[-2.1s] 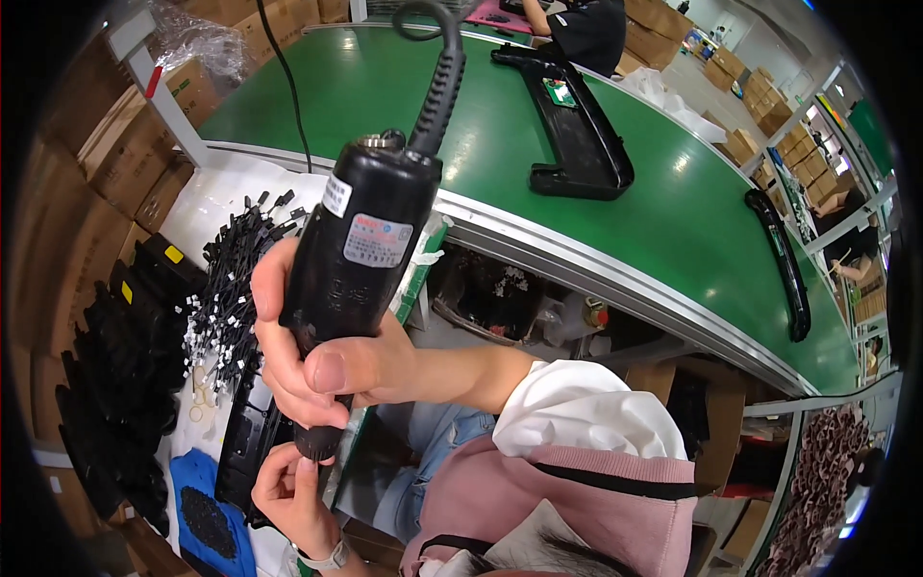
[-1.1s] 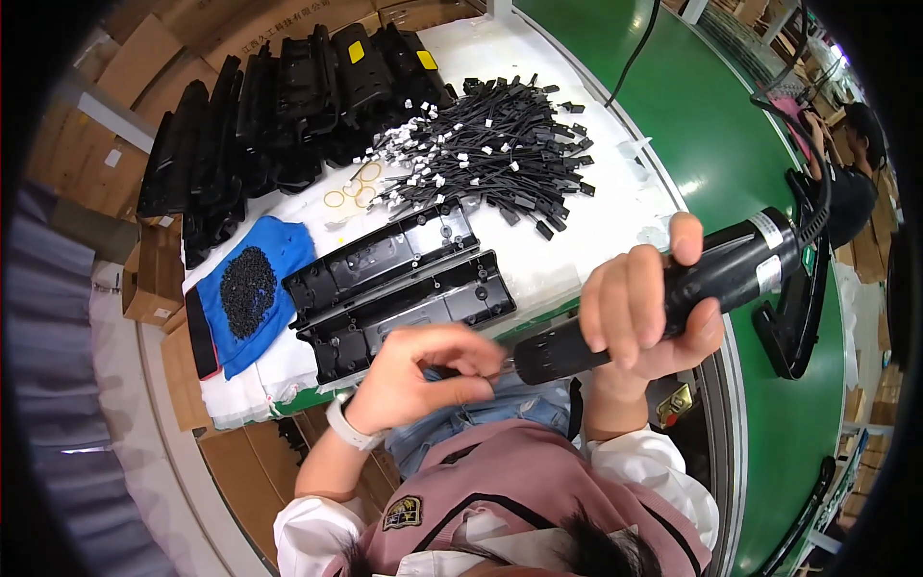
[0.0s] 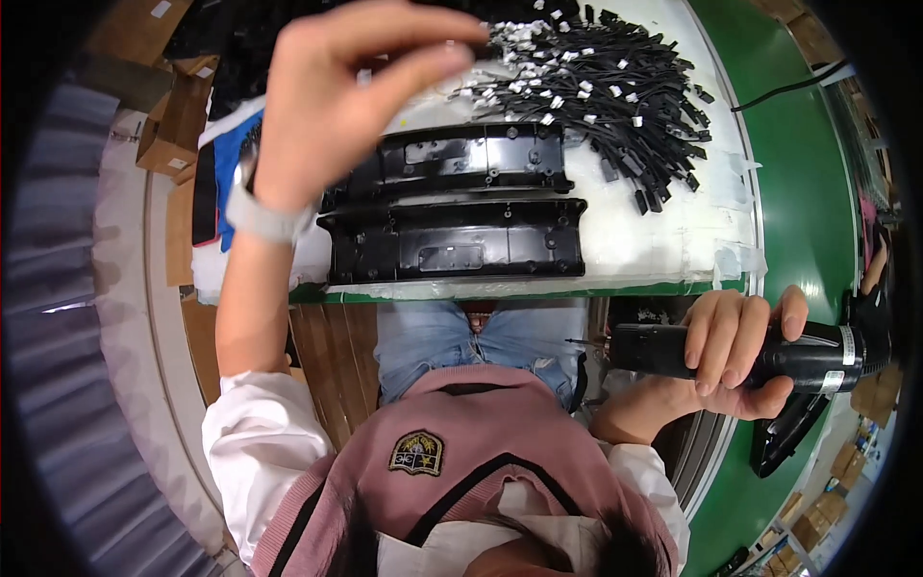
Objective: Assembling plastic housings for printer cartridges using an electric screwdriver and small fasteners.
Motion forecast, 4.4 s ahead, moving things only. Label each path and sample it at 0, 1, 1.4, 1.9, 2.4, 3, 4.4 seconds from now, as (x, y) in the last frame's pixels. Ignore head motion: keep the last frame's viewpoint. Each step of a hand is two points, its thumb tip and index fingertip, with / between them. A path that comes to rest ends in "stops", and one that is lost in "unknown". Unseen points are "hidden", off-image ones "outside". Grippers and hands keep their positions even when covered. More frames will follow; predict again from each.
black electric screwdriver: (736, 355) (488, 382) (454, 368) (507, 414) (534, 436) (549, 341) (539, 353)
thin black cable with connector: (487, 50) (349, 255) (355, 253) (351, 247) (325, 244) stops
left hand: (464, 63)/(470, 46) (459, 263)/(439, 259) (460, 265)/(441, 263) (431, 258)/(426, 258) (259, 154)/(253, 160) (356, 224)/(373, 214) (413, 286)/(427, 265)
right hand: (784, 398)/(794, 324) (452, 466)/(466, 404) (416, 436)/(433, 362) (482, 483)/(510, 395) (496, 477)/(533, 401) (636, 553)/(730, 365) (624, 544)/(682, 412)

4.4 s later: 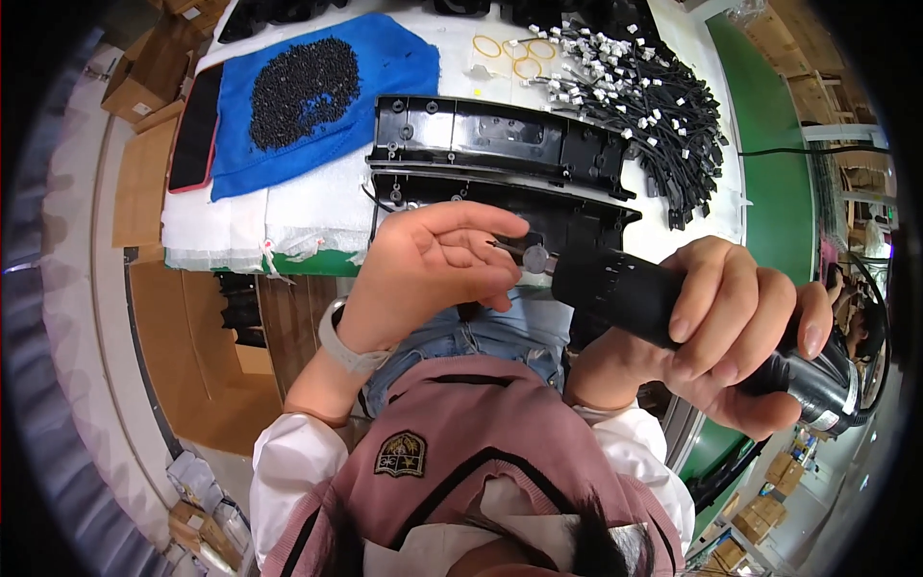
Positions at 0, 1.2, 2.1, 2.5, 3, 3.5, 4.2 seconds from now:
black electric screwdriver: (707, 329) (647, 366) (701, 331) (725, 346) (756, 367) (753, 408) (750, 395)
thin black cable with connector: hidden hidden hidden hidden hidden (737, 133) (711, 71)
left hand: (500, 263)/(513, 243) (469, 228)/(475, 216) (482, 249)/(491, 234) (528, 303)/(547, 289) (636, 247)/(655, 200) (696, 102)/(693, 93) outside
right hand: (777, 441)/(810, 350) (614, 451)/(650, 356) (726, 410)/(743, 325) (781, 410)/(790, 348) (786, 412)/(793, 366) (746, 450)/(767, 408) (755, 426)/(767, 389)

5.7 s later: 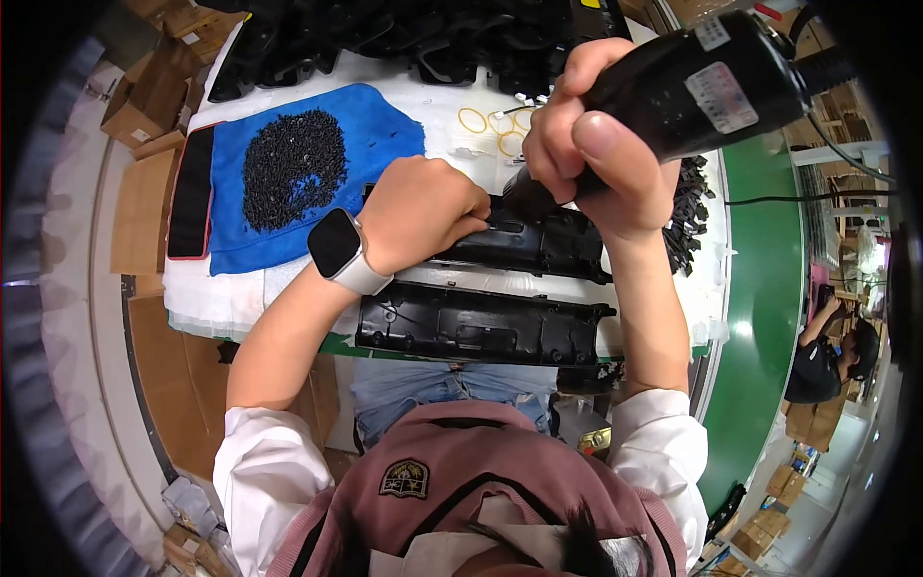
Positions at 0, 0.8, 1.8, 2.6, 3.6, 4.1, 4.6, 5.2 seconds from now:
black electric screwdriver: (649, 108) (605, 89) (729, 162) (697, 214) (592, 100) (556, 92) (755, 260) hidden
black plastic housing: (480, 326) (480, 326) (480, 326) (480, 326) (480, 326) (480, 326) (476, 326) (233, 448)
black plastic housing: (498, 238) (498, 238) (498, 238) (498, 238) (498, 238) (498, 238) (467, 244) (230, 444)
thin black cable with connector: (487, 224) (485, 220) (449, 248) hidden hidden hidden hidden hidden
left hand: (474, 223)/(471, 212) (478, 219)/(475, 215) (268, 153)/(255, 162) (450, 262)/(455, 236) (466, 294)/(460, 252) (463, 291)/(459, 253) (425, 308)/(423, 286) (239, 452)/(242, 448)
right hand: (589, 122)/(568, 69) (501, 124)/(514, 99) (616, 207)/(623, 90) (838, 252)/(800, 144) (496, 126)/(501, 93) (460, 125)/(482, 131) (756, 231)/(755, 226) (283, 294)/(262, 293)

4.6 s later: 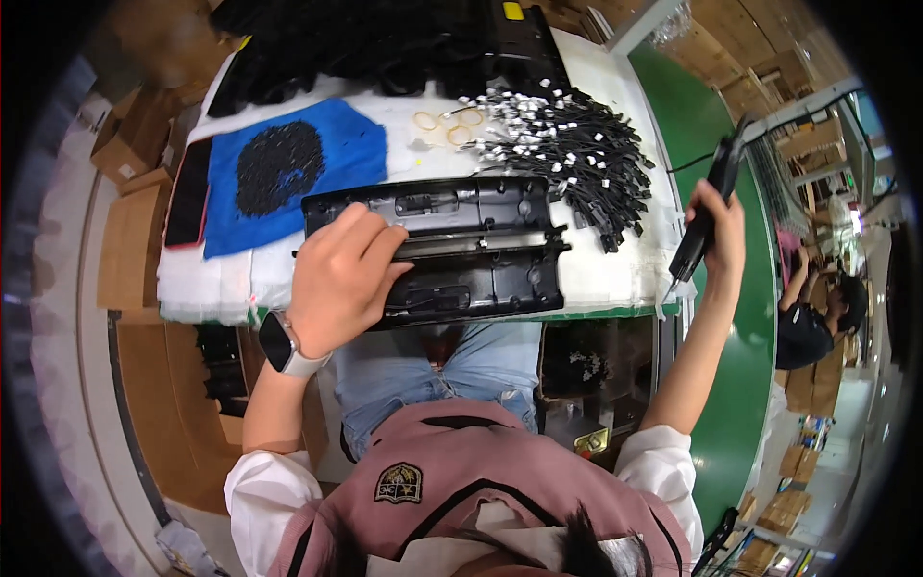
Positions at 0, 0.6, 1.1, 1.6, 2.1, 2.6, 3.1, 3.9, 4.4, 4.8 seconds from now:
black plastic housing: (447, 286) (216, 471) (232, 389) (239, 362) hidden hidden hidden hidden hidden hidden
black plastic housing: (433, 212) (212, 467) (230, 398) (236, 368) (281, 398) hidden hidden hidden hidden hidden
open cardboard box of housings: (202, 411) (202, 411) (202, 411) (202, 411) (202, 411) (195, 401) (191, 412) (173, 404) (158, 400) (185, 421)
left hand: (398, 269)/(395, 242) (224, 472)/(228, 468) (230, 392)/(238, 400) (237, 353)/(233, 360) (291, 387)/(293, 390) (288, 425)/(280, 424) (251, 444)/(249, 450) (234, 450)/(231, 456) (237, 454)/(243, 457) (221, 373)/(216, 373)
right hand: (700, 181)/(700, 180) (270, 270)/(251, 268) (225, 281)/(208, 256) (235, 259)/(224, 234) (241, 291)/(218, 255) (210, 284)/(192, 268) (215, 280)/(198, 264) (261, 277)/(244, 274) (207, 292)/(197, 291) (214, 288)/(217, 285)

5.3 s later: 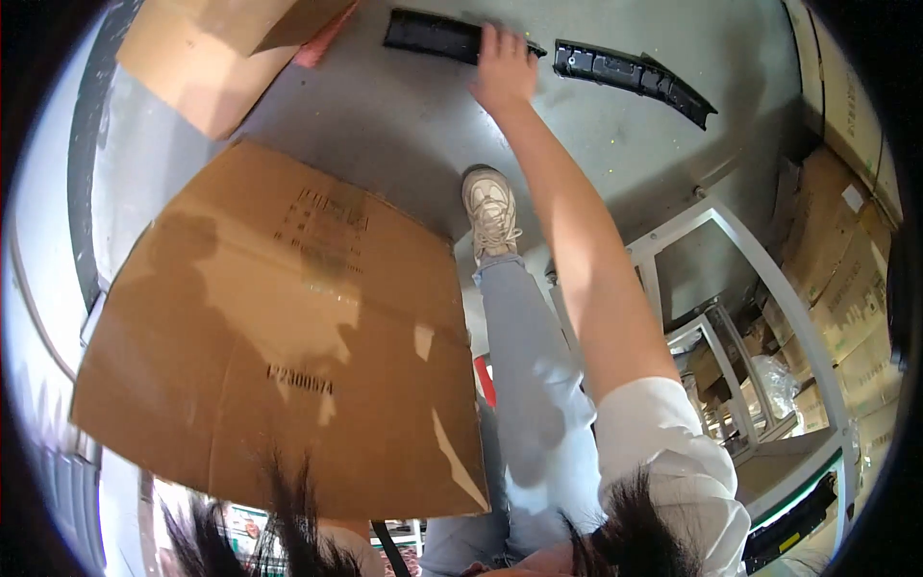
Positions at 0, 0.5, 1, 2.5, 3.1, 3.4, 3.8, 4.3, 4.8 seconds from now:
open cardboard box of housings: (288, 339) (300, 331) (302, 320) (272, 345) (254, 351) (301, 452) (270, 421) (326, 399) (363, 364)
black plastic housing: (461, 39) (607, 66) (588, 113) (664, 103) (545, 207) (593, 358) outside (672, 542) (687, 516)
black plastic housing: (609, 68) (609, 68) (585, 128) (659, 110) (534, 208) (580, 358) outside (673, 547) (686, 521)
black plastic housing: (678, 91) (678, 91) (678, 91) (669, 112) (526, 210) (568, 359) outside (674, 553) (685, 527)
left hand: (360, 273)/(346, 250) (406, 292)/(394, 270) (425, 320)/(415, 299) (406, 400)/(402, 386) (365, 428)/(367, 415) (430, 420)/(434, 398) (407, 367)/(397, 346) (411, 393)/(386, 386) (474, 354)/(457, 343)
right hand: (485, 75)/(497, 29) (610, 81)/(600, 38) (592, 113)/(592, 98) (670, 108)/(667, 95) (556, 190)/(556, 186) (620, 354)/(607, 328) outside (683, 544)/(687, 534) (697, 525)/(694, 520)

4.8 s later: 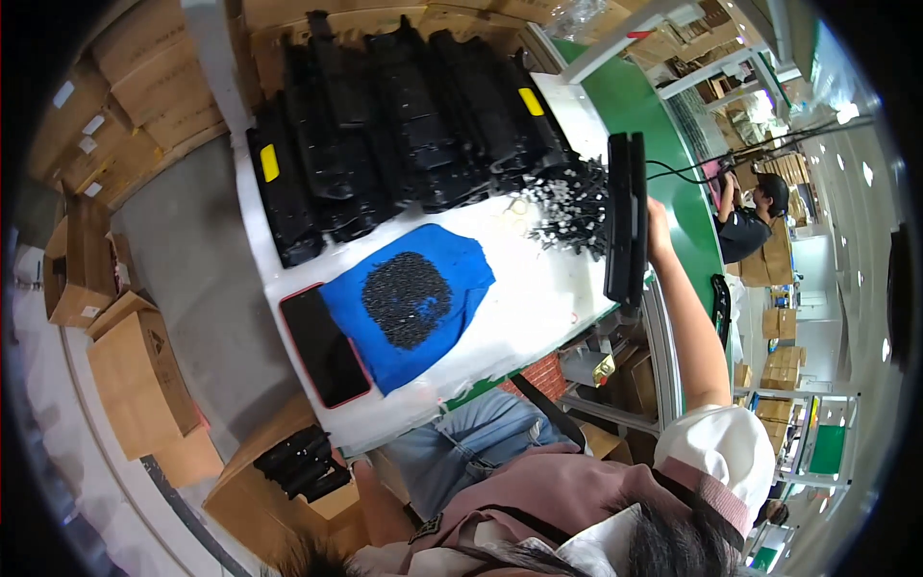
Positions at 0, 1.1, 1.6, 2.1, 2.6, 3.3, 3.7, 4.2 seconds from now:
black electric screwdriver: (635, 229) (635, 229) (635, 229) (635, 229) (635, 229) (623, 211) (636, 209) (668, 222)
open cardboard box of housings: (296, 483) (347, 500) (334, 507) stops
black plastic housing: (617, 216) (540, 292) (541, 328) (542, 316) stops
black plastic housing: (627, 218) (539, 299) (525, 280) stops
black plastic housing: (637, 219) (538, 304) (542, 261) (508, 251) (519, 219) (501, 222) stops
left hand: (349, 432)/(343, 437) (325, 447)/(312, 453) (530, 359)/(523, 335) (518, 330)/(517, 316) (525, 315)/(524, 304) (420, 299)/(408, 301) (397, 286)/(393, 288) (395, 291)/(385, 290)
right hand: (636, 192)/(623, 201) (569, 286)/(577, 276) (530, 323)/(529, 319) (538, 231)/(535, 225) (549, 199)/(546, 185) (621, 209)/(635, 192) (628, 200)/(629, 196) (677, 207)/(669, 199)

